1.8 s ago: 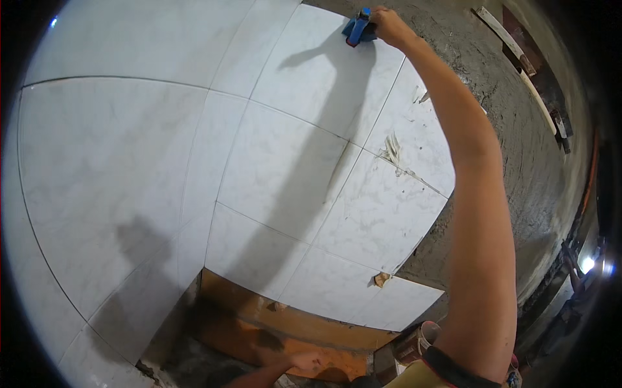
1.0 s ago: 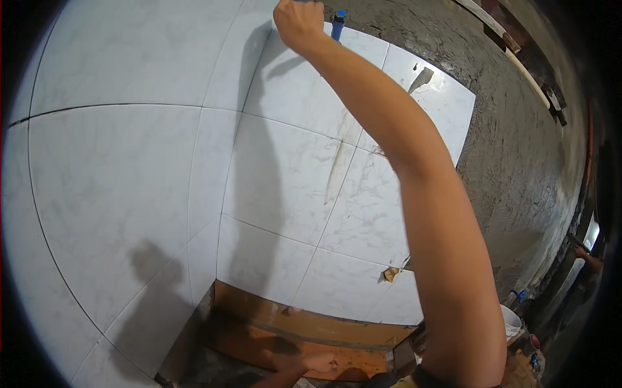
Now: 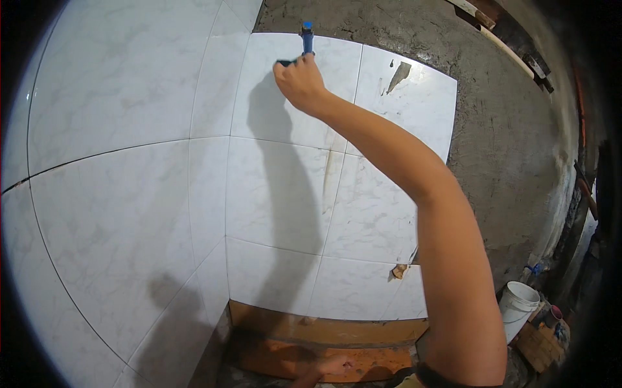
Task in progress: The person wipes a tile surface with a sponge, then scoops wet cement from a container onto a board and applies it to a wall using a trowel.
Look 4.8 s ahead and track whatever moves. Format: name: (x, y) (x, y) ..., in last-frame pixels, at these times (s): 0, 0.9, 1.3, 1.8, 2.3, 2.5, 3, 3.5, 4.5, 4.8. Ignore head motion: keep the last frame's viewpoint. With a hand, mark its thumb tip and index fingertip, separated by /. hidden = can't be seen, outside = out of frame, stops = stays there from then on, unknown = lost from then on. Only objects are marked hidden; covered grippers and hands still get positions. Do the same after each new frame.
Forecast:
blue sponge: (288, 63) (327, 44) (321, 16) (335, 53) (323, 75) (264, 45) (308, 79) (289, 162) (443, 301) (457, 315)
left hand: (348, 366)/(353, 365) (356, 366)/(361, 366) (355, 366)/(361, 365) (355, 366)/(361, 364) (354, 365)/(359, 365) (353, 367)/(356, 367) (352, 364)/(359, 361) (366, 371)/(367, 374) outside (377, 376)/(378, 373)
right hand: (291, 78)/(292, 73) (341, 44)/(325, 39) (329, 16)/(329, 8) (353, 45)/(348, 35) (333, 80)/(329, 71) (280, 58)/(282, 51) (321, 83)/(322, 73) (314, 158)/(312, 153) (447, 321)/(443, 320) (448, 310)/(444, 309)

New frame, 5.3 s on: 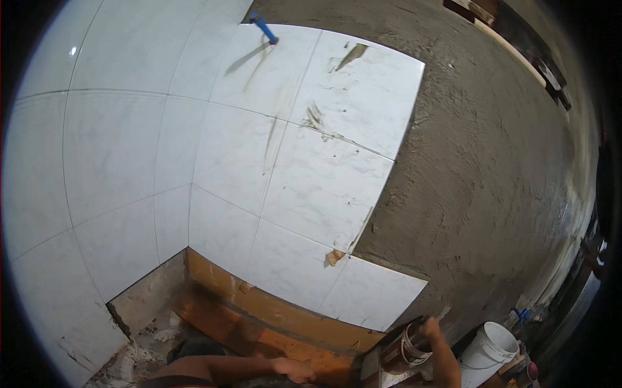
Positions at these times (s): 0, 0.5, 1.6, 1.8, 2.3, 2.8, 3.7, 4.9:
blue sponge: (435, 317) (457, 280) (252, 43) (268, 64) (290, 33) (242, 55) (247, 108) (418, 64)
left hand: (303, 379)/(308, 380) (303, 379)/(310, 378) (289, 352)/(295, 354) (292, 353)/(298, 354) (292, 350)/(298, 352) (293, 350)/(299, 354) (299, 355)/(298, 356) (297, 354)/(303, 358)
right hand: (419, 326)/(426, 321) (449, 277)/(457, 276) (257, 51)/(258, 41) (276, 65)/(272, 59) (300, 35)/(292, 26) (253, 58)/(244, 52) (265, 105)/(255, 103) (429, 52)/(435, 57)

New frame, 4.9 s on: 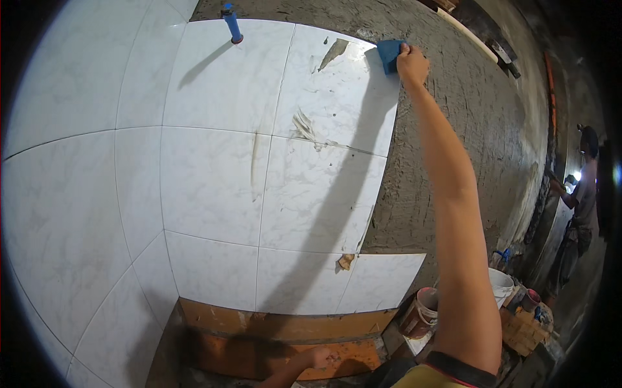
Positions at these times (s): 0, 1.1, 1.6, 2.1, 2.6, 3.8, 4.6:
blue sponge: (391, 55) (297, 86) (421, 78) (342, 61) (394, 59) (397, 157) (277, 102)
left hand: (328, 357)/(335, 358) (329, 360)/(334, 360) (334, 364)/(339, 362) (332, 364)/(337, 363) (333, 365)/(338, 365) (339, 366)/(343, 363) (338, 360)/(342, 358)
right hand: (403, 44)/(407, 48) (310, 94)/(302, 78) (421, 76)/(419, 76) (349, 75)/(350, 63) (393, 65)/(398, 55) (393, 163)/(397, 166) (280, 92)/(278, 77)

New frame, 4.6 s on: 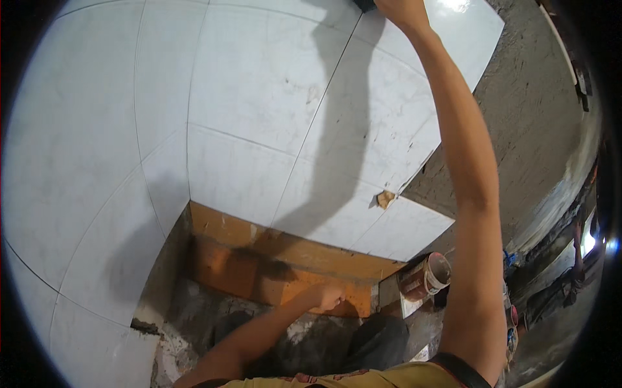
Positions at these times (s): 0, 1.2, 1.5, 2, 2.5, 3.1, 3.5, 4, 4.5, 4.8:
blue sponge: (364, 4) (437, 100) (378, 139) (336, 132) (369, 296) (421, 274) (493, 112) (410, 156) (462, 135) (391, 154)
left hand: (337, 300)/(341, 298) (249, 363)/(231, 349) (251, 369)/(237, 358) (243, 373)/(232, 366) (351, 69)/(339, 31) (345, 61)/(330, 28) (369, 125)/(360, 114) (343, 305)/(340, 303) (340, 302)/(336, 301) (340, 306)/(335, 304)
right hand: outside (439, 123)/(446, 104) (392, 155)/(389, 137) (357, 145)/(355, 138) (376, 291)/(371, 278) (430, 274)/(415, 264) (489, 132)/(505, 109) (416, 173)/(420, 153) (460, 138)/(464, 126) (397, 163)/(400, 151)

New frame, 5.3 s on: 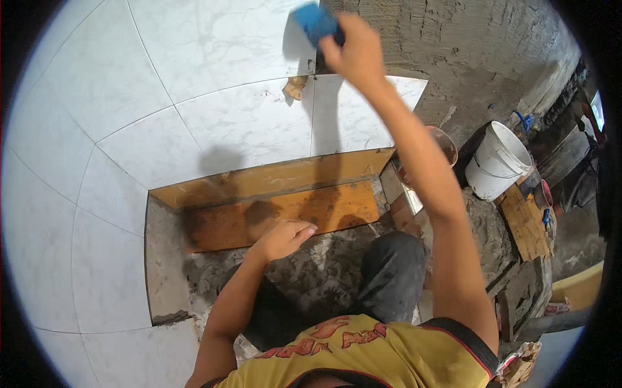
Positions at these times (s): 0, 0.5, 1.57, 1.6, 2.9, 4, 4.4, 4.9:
blue sponge: (317, 25) (335, 91) (283, 70) (298, 64) hidden hidden (447, 133) (204, 102)
left hand: (312, 228)/(314, 225) (315, 233)/(315, 231) (314, 246)/(310, 245) (314, 246)/(310, 245) (259, 366)/(230, 360) (408, 219)/(401, 210) (401, 249)/(396, 247) (400, 262)/(396, 255)
right hand: (327, 36)/(331, 19) (340, 100)/(345, 92) (271, 91)/(276, 79) (273, 89)/(278, 78) (404, 166)/(400, 153) (425, 149)/(420, 139) (443, 136)/(447, 126) (222, 112)/(199, 89)

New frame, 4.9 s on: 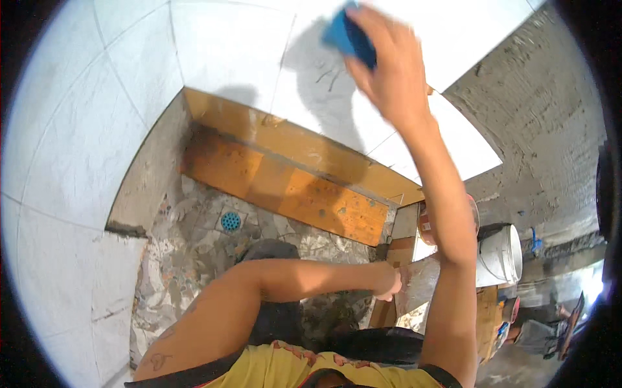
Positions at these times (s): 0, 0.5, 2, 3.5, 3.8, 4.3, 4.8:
blue sponge: (351, 36) (306, 146) (382, 165) (491, 165) (460, 133) (365, 160) (490, 164)
left hand: (385, 297)/(384, 288) (384, 293)/(384, 281) (358, 312)/(361, 307) (350, 313)/(354, 302) (351, 309)/(352, 300) (353, 310)/(354, 305) (346, 313)/(348, 307)
right hand: (357, 58)/(360, 21) (310, 144)/(298, 130) (381, 157)/(377, 147) (490, 162)/(494, 165) (459, 132)/(466, 135) (375, 171)/(380, 153) (492, 176)/(506, 168)

